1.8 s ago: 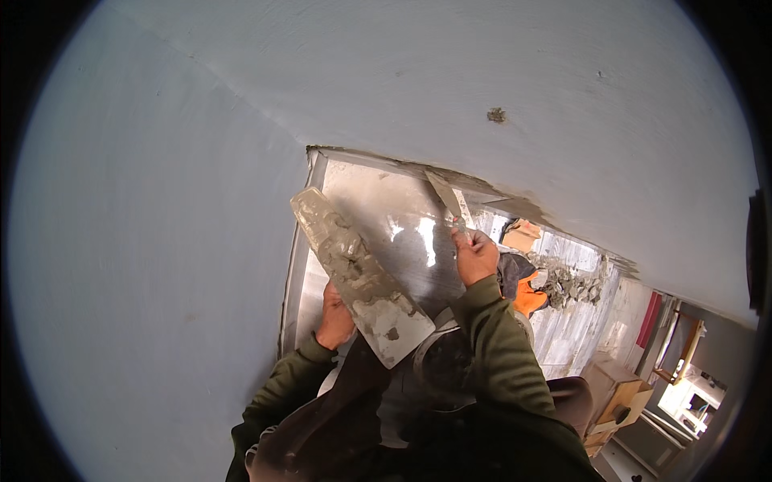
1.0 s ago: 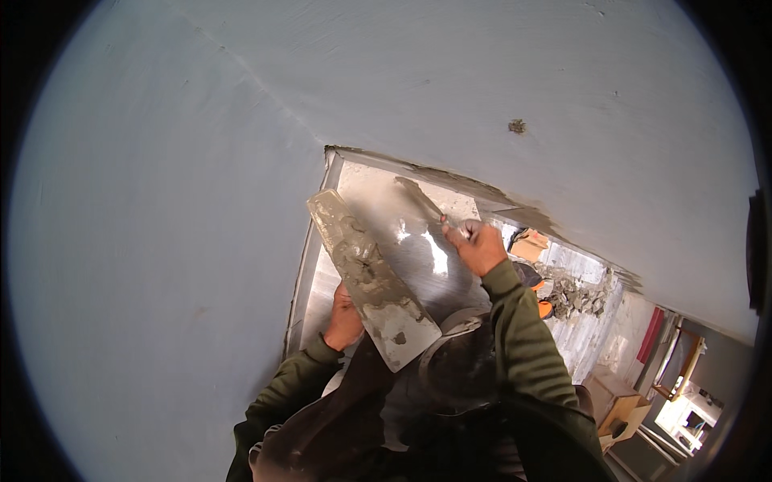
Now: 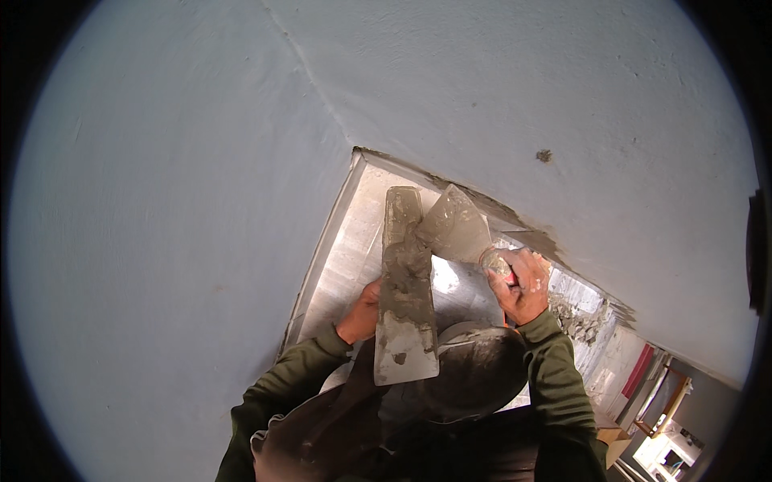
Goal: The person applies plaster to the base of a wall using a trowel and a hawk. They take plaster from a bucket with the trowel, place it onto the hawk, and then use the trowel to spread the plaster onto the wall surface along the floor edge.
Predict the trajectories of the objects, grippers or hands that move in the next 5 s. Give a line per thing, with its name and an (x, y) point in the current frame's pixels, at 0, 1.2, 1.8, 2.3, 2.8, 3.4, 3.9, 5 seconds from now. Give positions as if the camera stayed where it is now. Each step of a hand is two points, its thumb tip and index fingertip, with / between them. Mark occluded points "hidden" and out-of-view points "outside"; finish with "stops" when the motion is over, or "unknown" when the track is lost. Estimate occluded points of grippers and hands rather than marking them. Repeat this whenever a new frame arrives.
large rectangular plastering trowel (hawk): (407, 282) (396, 283) (391, 278) (373, 277) (379, 281) (390, 280) stops
small hand trowel: (466, 235) (443, 218) (463, 210) (421, 199) (473, 220) (461, 199) (455, 220) (510, 240)
left hand: (404, 302)/(415, 287) (393, 295)/(403, 281) (389, 287)/(398, 278) (376, 287)/(383, 276) (377, 292)/(383, 280) (384, 287)/(393, 274) (383, 290)/(390, 274) (384, 291)/(393, 279)
right hand: (494, 273)/(502, 255) (454, 248)/(455, 246) (476, 237)/(478, 251) (422, 224)/(426, 232) (480, 249)/(481, 265) (479, 216)/(499, 229) (469, 243)/(481, 249) (520, 272)/(526, 281)

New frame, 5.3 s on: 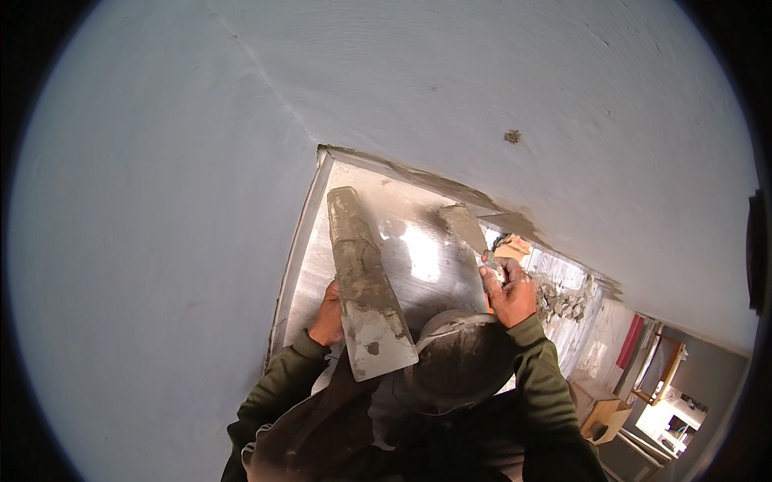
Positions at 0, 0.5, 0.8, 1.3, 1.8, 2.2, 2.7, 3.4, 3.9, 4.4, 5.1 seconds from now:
large rectangular plastering trowel (hawk): (365, 281) (364, 274) (370, 281) (362, 279) (358, 275) (355, 276) (352, 281) (359, 275) (351, 268) (351, 262) (361, 272)
small hand trowel: (470, 234) (461, 224) (430, 206) (405, 180) (442, 199) (406, 213) (387, 190) (449, 233) (421, 273) (399, 280) (394, 259)
left hand: (360, 289)/(368, 276) (366, 285)/(376, 268) (374, 294)/(380, 272) (366, 291)/(373, 270) (361, 287)/(367, 267) (356, 282)/(364, 266) (351, 289)/(357, 277) (356, 283)/(362, 270) (361, 285)/(360, 261) (365, 290)/(362, 260) (342, 293)/(357, 272)
right hand: (488, 270)/(497, 266) (478, 258)/(484, 247) (447, 238)/(454, 228) (420, 204)/(424, 202) (460, 230)/(467, 230) (424, 247)/(432, 241) (392, 223)/(404, 226) (458, 276)/(468, 275) (453, 310)/(459, 297) (434, 317)/(435, 298) (418, 302)/(420, 290)

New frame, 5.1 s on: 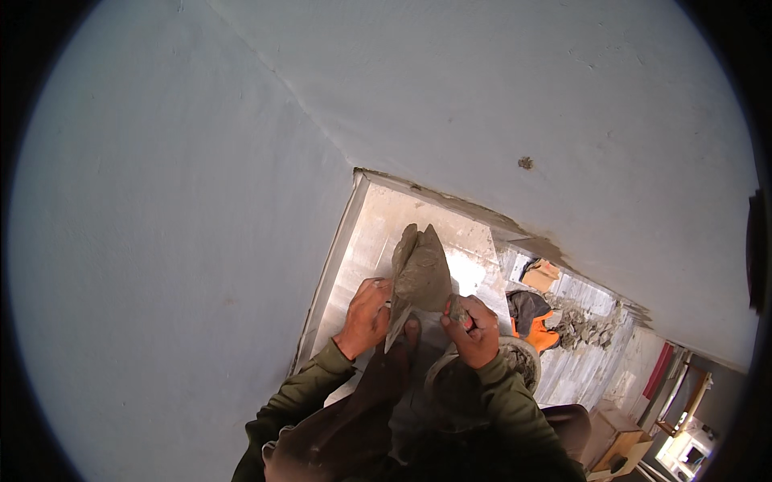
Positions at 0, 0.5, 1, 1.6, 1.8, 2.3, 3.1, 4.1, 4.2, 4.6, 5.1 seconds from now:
large rectangular plastering trowel (hawk): (398, 287) (386, 298) (365, 296) (361, 294) (361, 294) (301, 282) (636, 390) (657, 401) (655, 404) (663, 411) (665, 407)
small hand trowel: (428, 277) (460, 248) (412, 214) (420, 206) (437, 210) (436, 232) (402, 218) (457, 221) (466, 228) (459, 243) (433, 231)
left hand: (379, 305)/(394, 287) (371, 316)/(382, 300) (367, 309)/(370, 294) (363, 311)/(365, 292) (365, 311)/(365, 293) (344, 320)/(339, 297) (582, 416)/(621, 391) (601, 419)/(631, 400) (600, 420)/(627, 402) (609, 428)/(637, 410) (609, 427)/(633, 412)
right hand: (448, 318)/(451, 306) (468, 294)/(471, 278) (425, 251)/(427, 242) (435, 236)/(434, 241) (451, 243)/(449, 250) (446, 267)/(452, 261) (412, 251)/(421, 244) (454, 258)/(457, 257) (460, 263)/(463, 262) (464, 280)/(472, 277) (442, 265)/(453, 264)

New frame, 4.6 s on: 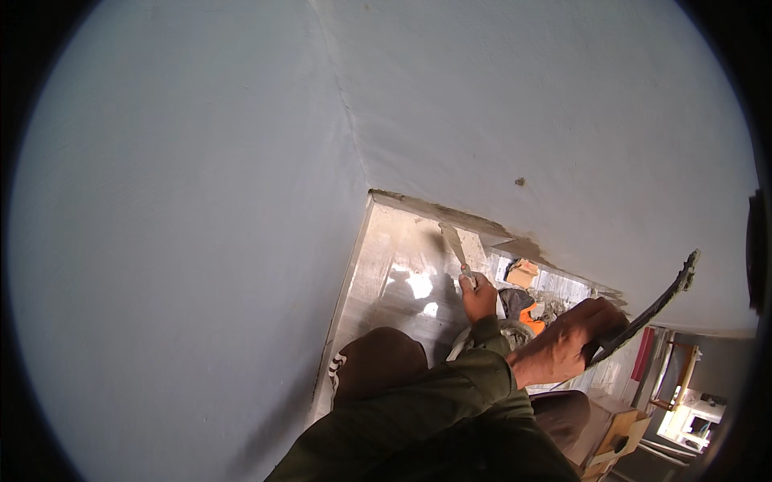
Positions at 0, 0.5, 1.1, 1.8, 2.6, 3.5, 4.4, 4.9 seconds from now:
large rectangular plastering trowel (hawk): (641, 322) (640, 314) (645, 299) (639, 292) (636, 287) (649, 309) (633, 296) (621, 294)
small hand trowel: (456, 247) (433, 239) (406, 213) (407, 228) (477, 249) (457, 233) (428, 239) (465, 237)
left hand: (607, 343)/(622, 325) (606, 338)/(619, 322) (599, 335)/(619, 308) (589, 330)/(613, 301) (590, 326)/(610, 301) (598, 340)/(617, 320) (588, 333)/(611, 313) (579, 336)/(607, 311)
right hand: (464, 276)/(468, 275) (444, 266)/(451, 265) (422, 234)/(424, 238) (422, 251)/(425, 248) (484, 276)/(488, 277) (476, 251)/(483, 246) (442, 263)/(446, 259) (474, 263)/(478, 262)

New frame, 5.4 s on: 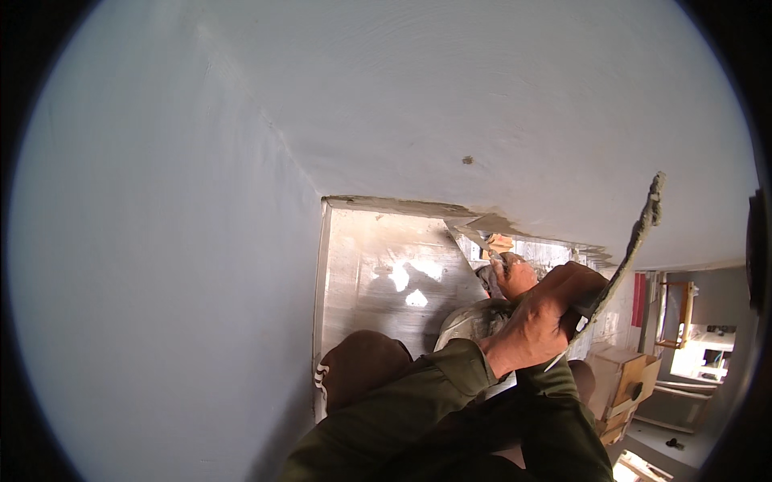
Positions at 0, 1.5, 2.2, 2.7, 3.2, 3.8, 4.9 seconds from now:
large rectangular plastering trowel (hawk): (620, 272) (621, 273) (626, 267) (545, 287) (535, 297) (526, 289) (537, 283)
small hand trowel: (475, 241) (444, 223) (469, 236) (577, 268) (585, 286) (575, 295) (580, 306)
left hand: (581, 308)/(601, 286) (577, 310)/(597, 284) (580, 310)/(598, 286) (538, 340)/(545, 312) (514, 288)/(544, 305) (498, 281)/(527, 293) (546, 320)/(546, 290)
right hand: (495, 260)/(504, 259) (461, 243)/(471, 246) (492, 263)/(501, 258) (574, 312)/(577, 301) (583, 314)/(605, 295) (599, 326)/(611, 305) (597, 358)/(617, 329)

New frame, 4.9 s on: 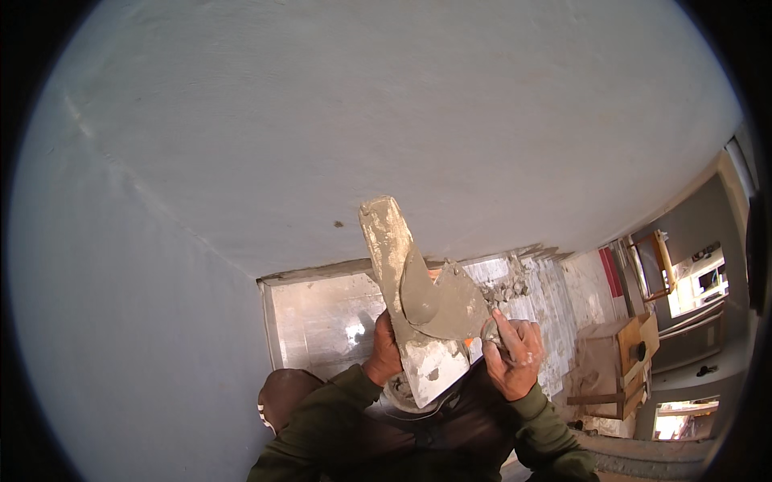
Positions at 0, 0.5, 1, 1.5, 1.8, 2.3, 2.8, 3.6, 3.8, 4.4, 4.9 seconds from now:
large rectangular plastering trowel (hawk): (408, 300) (415, 298) (433, 289) (419, 288) (410, 287) (402, 285) (390, 283) (400, 284) (383, 284) (380, 278) (377, 282)
small hand trowel: (454, 306) (493, 270) (377, 281) (345, 277) (350, 271) (343, 284) (362, 275) (352, 280) (327, 288) (307, 284) (356, 277)
left hand: (426, 326)/(422, 303) (384, 304)/(418, 296) (436, 321)/(439, 286) unknown
right hand: (495, 343)/(499, 312) (490, 319)/(497, 295) (396, 297)/(398, 285) (366, 291)/(370, 286) (372, 284)/(377, 280) (362, 299)/(364, 291) (379, 292)/(381, 285) (371, 295)/(372, 286) (341, 302)/(349, 297) (323, 303)/(330, 297) (373, 294)/(376, 285)

